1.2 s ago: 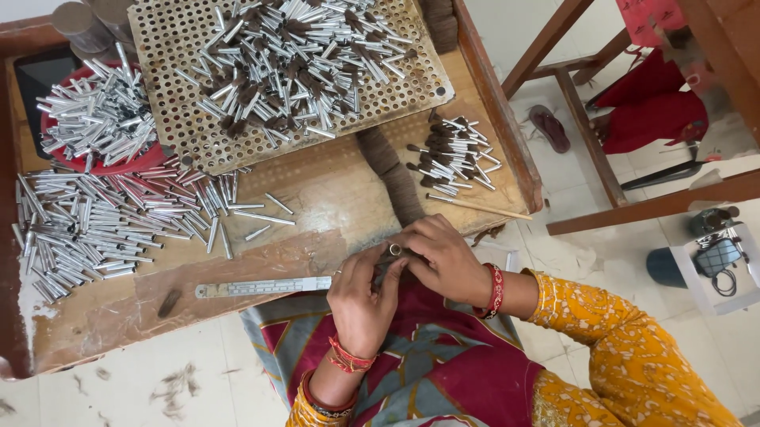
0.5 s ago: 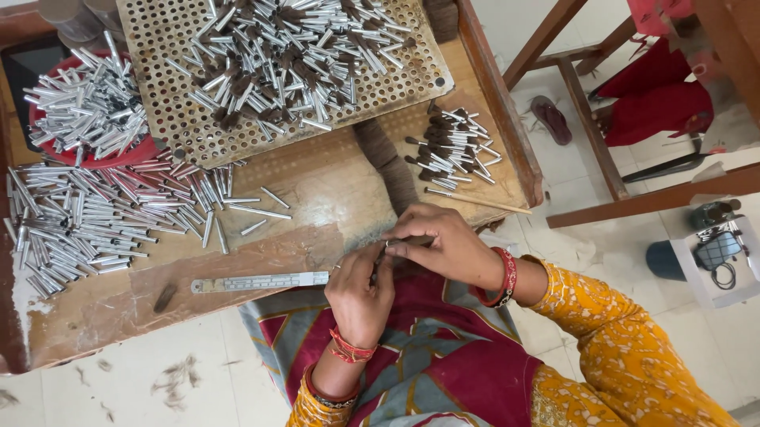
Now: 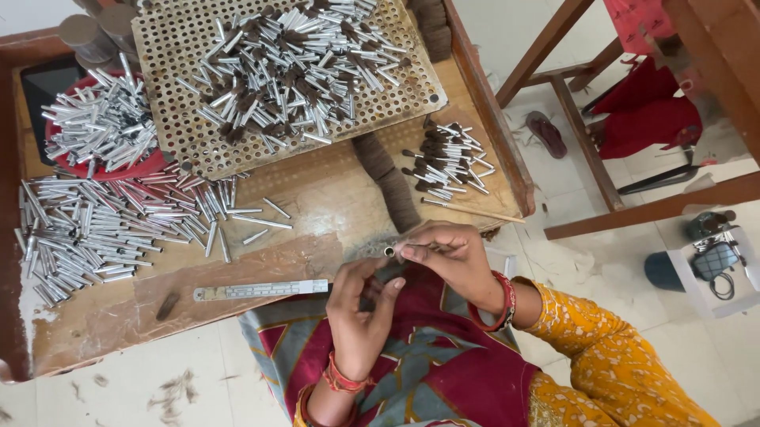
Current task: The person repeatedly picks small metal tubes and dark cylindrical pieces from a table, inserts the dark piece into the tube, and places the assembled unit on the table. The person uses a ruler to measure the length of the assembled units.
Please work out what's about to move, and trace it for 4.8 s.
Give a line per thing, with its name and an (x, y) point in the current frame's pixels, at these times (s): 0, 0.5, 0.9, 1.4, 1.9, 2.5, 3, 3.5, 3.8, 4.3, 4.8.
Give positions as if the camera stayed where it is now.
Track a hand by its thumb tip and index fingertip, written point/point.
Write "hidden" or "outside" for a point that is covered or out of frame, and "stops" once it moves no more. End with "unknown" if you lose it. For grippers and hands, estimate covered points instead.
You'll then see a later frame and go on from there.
tuft of dark brown bristles: (418, 247) (402, 292) (406, 285) (392, 303) (401, 291) (396, 293) (402, 296) (400, 292) (398, 291) (409, 289) (404, 293)
small silver metal tube: (254, 237) (254, 237) (254, 237) (254, 237) (309, 261) (381, 292) (389, 294) (385, 288) (384, 289) (385, 289) (389, 292)
left hand: (394, 280)/(381, 262) (395, 295)/(404, 290) (387, 296)/(391, 293) (392, 303)/(394, 298) (276, 250)/(275, 250) (373, 288)/(371, 279) (381, 289)/(381, 285) (378, 284)/(375, 281) (380, 287)/(376, 282) (378, 290)/(372, 283) (383, 292)/(381, 286)
right hand: (410, 253)/(404, 249) (413, 290)/(407, 283) (425, 281)/(417, 277) (414, 309)/(400, 295) (414, 293)/(401, 283) (413, 297)/(407, 289) (416, 298)/(409, 290) (406, 295)/(397, 282) (407, 297)/(395, 281) (408, 309)/(396, 263) (413, 302)/(402, 288)

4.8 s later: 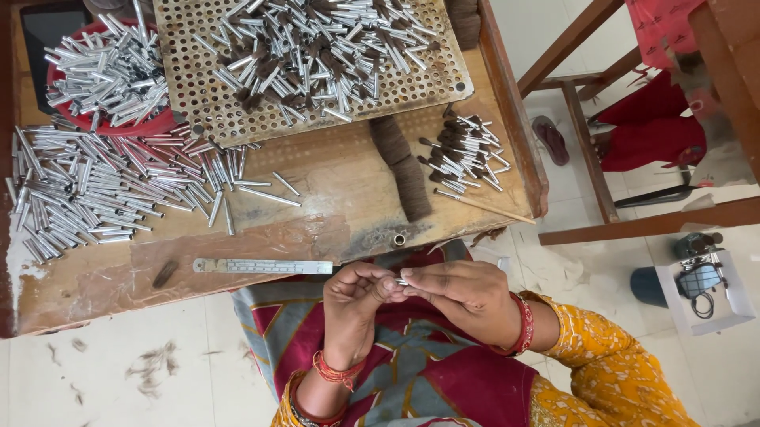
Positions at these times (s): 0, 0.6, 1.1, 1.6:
small silver metal tube: (397, 281) (397, 279) (364, 253) (371, 250)
thin wooden stick: (484, 206) (484, 206) (484, 205) (427, 262)
left hand: (388, 280)/(386, 275) (389, 279)/(385, 273) (363, 259)/(363, 248) (366, 254)/(367, 245)
right hand: (420, 293)/(412, 277) (412, 292)/(407, 271) (474, 218)/(474, 200) (445, 275)/(417, 260)

